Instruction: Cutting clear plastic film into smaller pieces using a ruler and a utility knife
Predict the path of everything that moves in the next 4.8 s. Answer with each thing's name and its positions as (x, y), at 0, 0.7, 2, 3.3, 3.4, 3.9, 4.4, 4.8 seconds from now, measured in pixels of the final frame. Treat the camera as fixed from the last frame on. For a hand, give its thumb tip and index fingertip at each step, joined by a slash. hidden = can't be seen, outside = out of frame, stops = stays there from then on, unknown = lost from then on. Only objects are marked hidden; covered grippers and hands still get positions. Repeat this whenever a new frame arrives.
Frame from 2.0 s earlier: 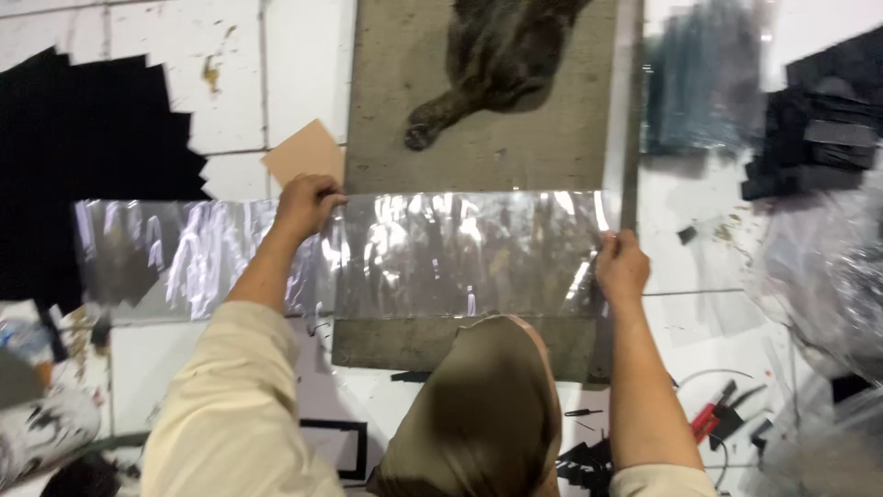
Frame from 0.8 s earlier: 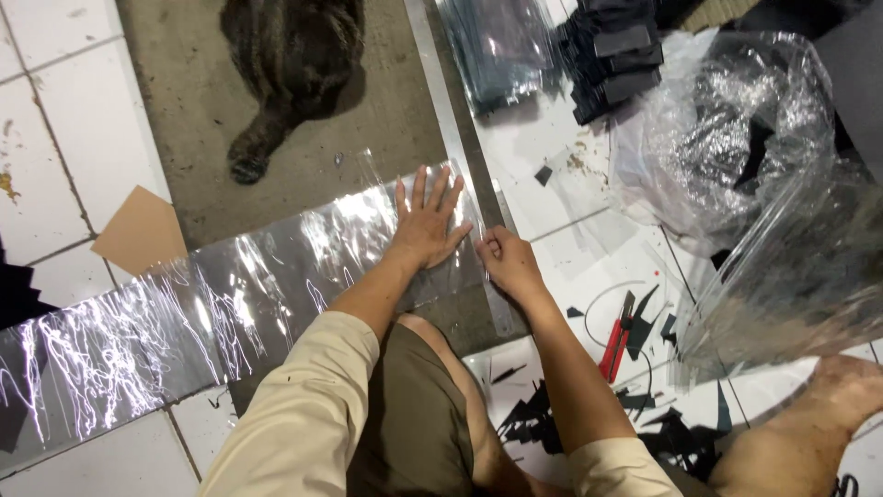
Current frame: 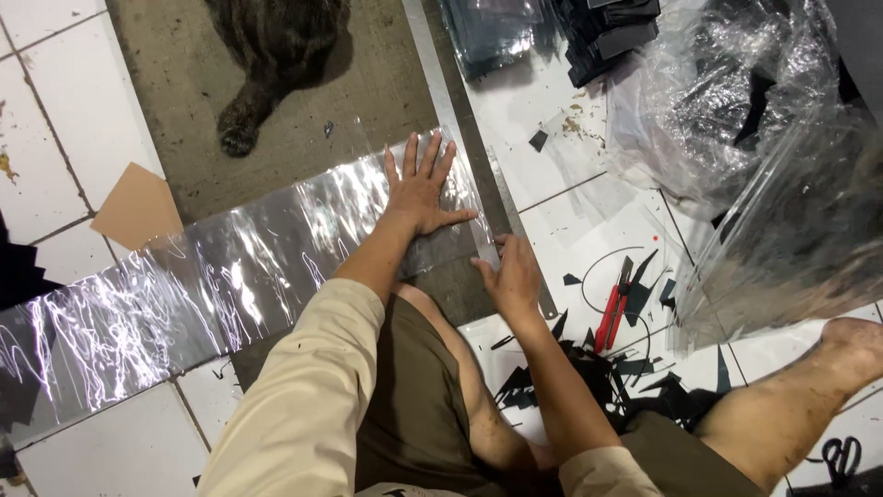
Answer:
clear plastic film strip: (228, 287) (196, 317) (169, 328) (149, 316) (157, 313) (206, 401) (206, 401) (206, 333)
long steel ruler: (457, 149) (450, 126) (465, 123) (465, 123) (465, 123) (465, 123) (465, 123) (468, 144)
left hand: (476, 215)/(452, 145) (424, 198)/(390, 150) (384, 257)/(357, 200) (288, 64)/(282, 59) (302, 83)/(296, 77) (514, 350)/(513, 302) outside (476, 252)/(456, 173)
right hand: (473, 264)/(499, 243) (469, 261)/(480, 231) (420, 232)/(430, 188) (400, 222)/(414, 179) (398, 224)/(413, 180) (523, 347)/(511, 336) (605, 358)/(626, 342) (507, 307)/(528, 277)

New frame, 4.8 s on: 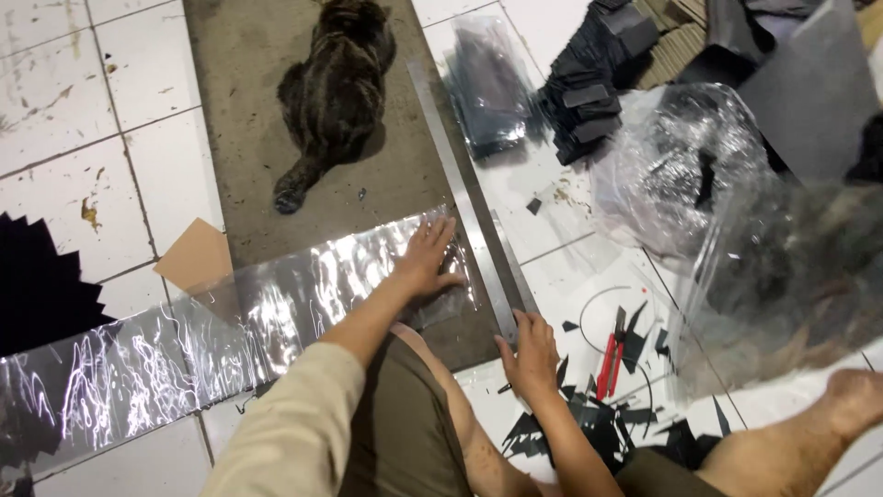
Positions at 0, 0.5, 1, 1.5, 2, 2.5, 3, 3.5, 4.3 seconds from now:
clear plastic film strip: (235, 334) (247, 321) (244, 334) (254, 323) stops
long steel ruler: (464, 204) (467, 203) (445, 249) (439, 234) stops
left hand: (468, 284)/(453, 220) (469, 287)/(442, 226) (440, 277)/(430, 230) (451, 311)/(436, 230) (458, 306)/(435, 228) (453, 311)/(434, 230) (452, 309)/(432, 230) (458, 305)/(433, 229) (459, 306)/(434, 230)
right hand: (496, 339)/(514, 312) (514, 320)/(517, 287) (481, 390)/(494, 361) (477, 391)/(489, 361) (480, 386)/(487, 355) (483, 392)/(491, 356) (482, 387)/(490, 354) (479, 383)/(482, 351) (479, 386)/(482, 351)

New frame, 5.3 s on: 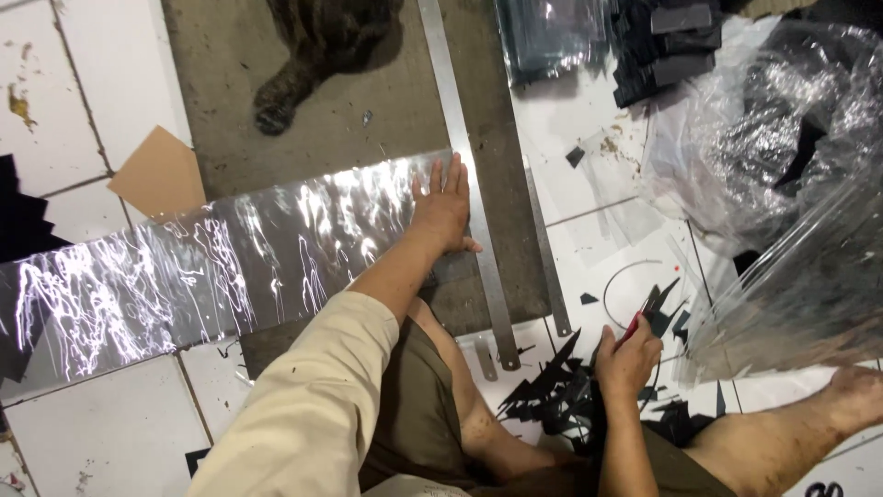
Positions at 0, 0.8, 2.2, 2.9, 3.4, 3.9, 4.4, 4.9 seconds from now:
long steel ruler: (468, 177) (475, 191) (470, 181) (473, 178) (475, 194) (470, 174) (468, 170) (474, 181)
red utility knife: (636, 324) (668, 356) (492, 169) (483, 158) (512, 273) (528, 224) (480, 152) (510, 281)
right hand: (607, 332)/(641, 317) (660, 364)/(688, 348) (499, 193)/(498, 159) (498, 186)/(489, 156) (526, 317)/(520, 270) (537, 256)/(531, 214) (498, 181)/(487, 149) (528, 320)/(520, 275)

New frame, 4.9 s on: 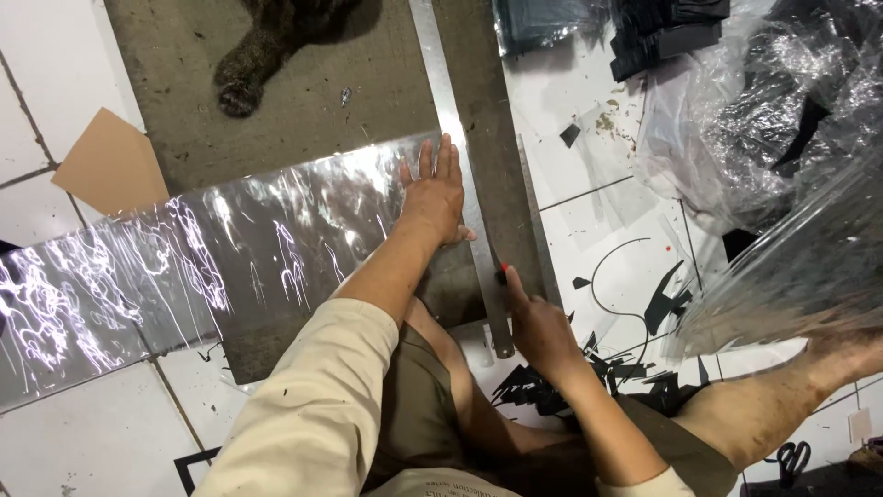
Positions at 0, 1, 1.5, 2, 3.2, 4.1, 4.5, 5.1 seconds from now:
long steel ruler: (459, 168) (452, 152) (455, 158) (453, 167) (447, 165) (463, 183) stops
short steel ruler: (538, 221) (538, 221) (538, 221) (538, 221) (538, 221) (529, 237) (450, 260) (437, 246)
red utility knife: (504, 276) (467, 139) (499, 274) (516, 183) (579, 251) (606, 290) stops
left hand: (469, 241)/(451, 150) (465, 238)/(447, 149) (465, 238)/(448, 147) (464, 238)/(446, 150) (460, 237)/(441, 146) (410, 188)/(394, 148) (419, 177)/(400, 149) (414, 175)/(403, 153)
right hand: (520, 312)/(511, 266) (482, 165)/(468, 130) (519, 314)/(508, 268) (519, 215)/(518, 167) (576, 274)/(589, 238) (546, 333)/(535, 339) (477, 342)/(470, 350) (463, 329)/(464, 360)

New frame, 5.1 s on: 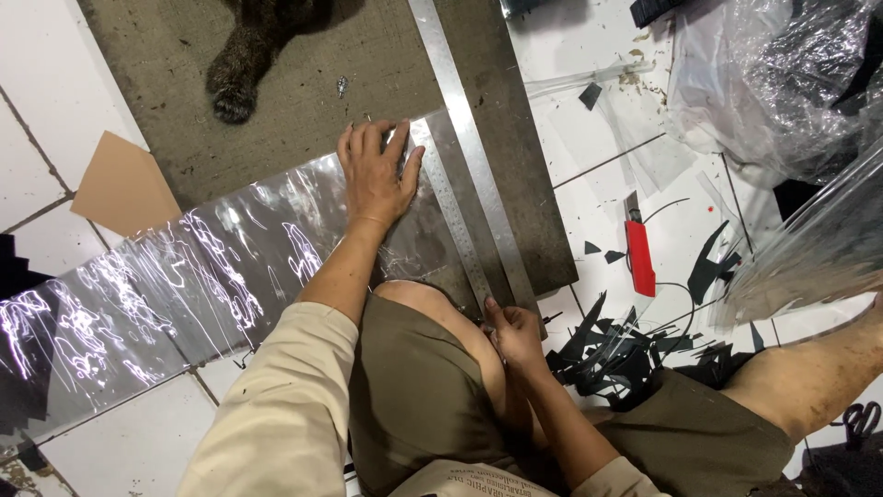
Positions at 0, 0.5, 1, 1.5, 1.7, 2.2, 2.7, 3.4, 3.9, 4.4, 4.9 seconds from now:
clear plastic film strip: (229, 273) (229, 273) (229, 273) (229, 273) (229, 273) (229, 273) (229, 273) (194, 315) (229, 304) (262, 280) (257, 302)
long steel ruler: (475, 155) (475, 155) (475, 155) (475, 155) (475, 155) (475, 155) (475, 155) (475, 155) (524, 149) (478, 155) (449, 173)
short steel ruler: (454, 221) (455, 221) (453, 222) (451, 222) (452, 224) (452, 223) (466, 230) (615, 259) (626, 288) stops
left hand: (422, 148)/(408, 126) (425, 150)/(408, 128) (422, 151)/(406, 128) (422, 153)/(406, 131) (422, 153)/(406, 131) (422, 153)/(406, 131) (414, 150)/(399, 127) (381, 241)/(350, 174) (415, 236)/(395, 167) (436, 228)/(427, 156) (454, 229)/(423, 152)
right hand: (489, 304)/(492, 335) (486, 302)/(487, 333) (487, 300)/(486, 330) (487, 302)/(491, 336) (487, 301)/(489, 334) (486, 302)/(487, 334) (523, 311)/(512, 326) (592, 305)/(585, 320) (539, 306)/(576, 267) (512, 314)/(527, 280) (577, 265)/(591, 250)

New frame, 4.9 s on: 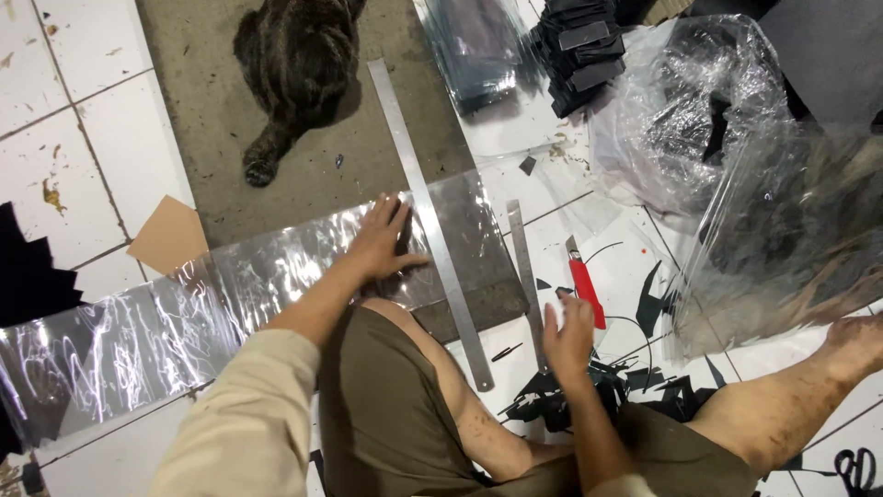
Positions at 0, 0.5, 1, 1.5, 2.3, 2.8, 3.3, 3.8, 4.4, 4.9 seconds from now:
clear plastic film strip: (255, 304) (281, 290) stops
short steel ruler: (528, 283) (520, 259) (521, 252) (528, 242) (527, 240) (515, 168) (509, 159) (509, 159) (506, 158) (508, 234)
left hand: (429, 268)/(406, 208) (446, 289)/(422, 194) (450, 291)/(428, 198) (452, 290)/(429, 197) (454, 289)/(429, 198) (446, 292)/(423, 200) stops
right hand: (545, 307)/(556, 293) (549, 320)/(553, 312) (572, 269)/(593, 277) (565, 264)/(589, 269) (568, 262)/(588, 263) (543, 187)/(562, 185) (535, 178)/(554, 181) (535, 178)/(556, 182) (533, 179)/(557, 183) (568, 253)/(586, 254)

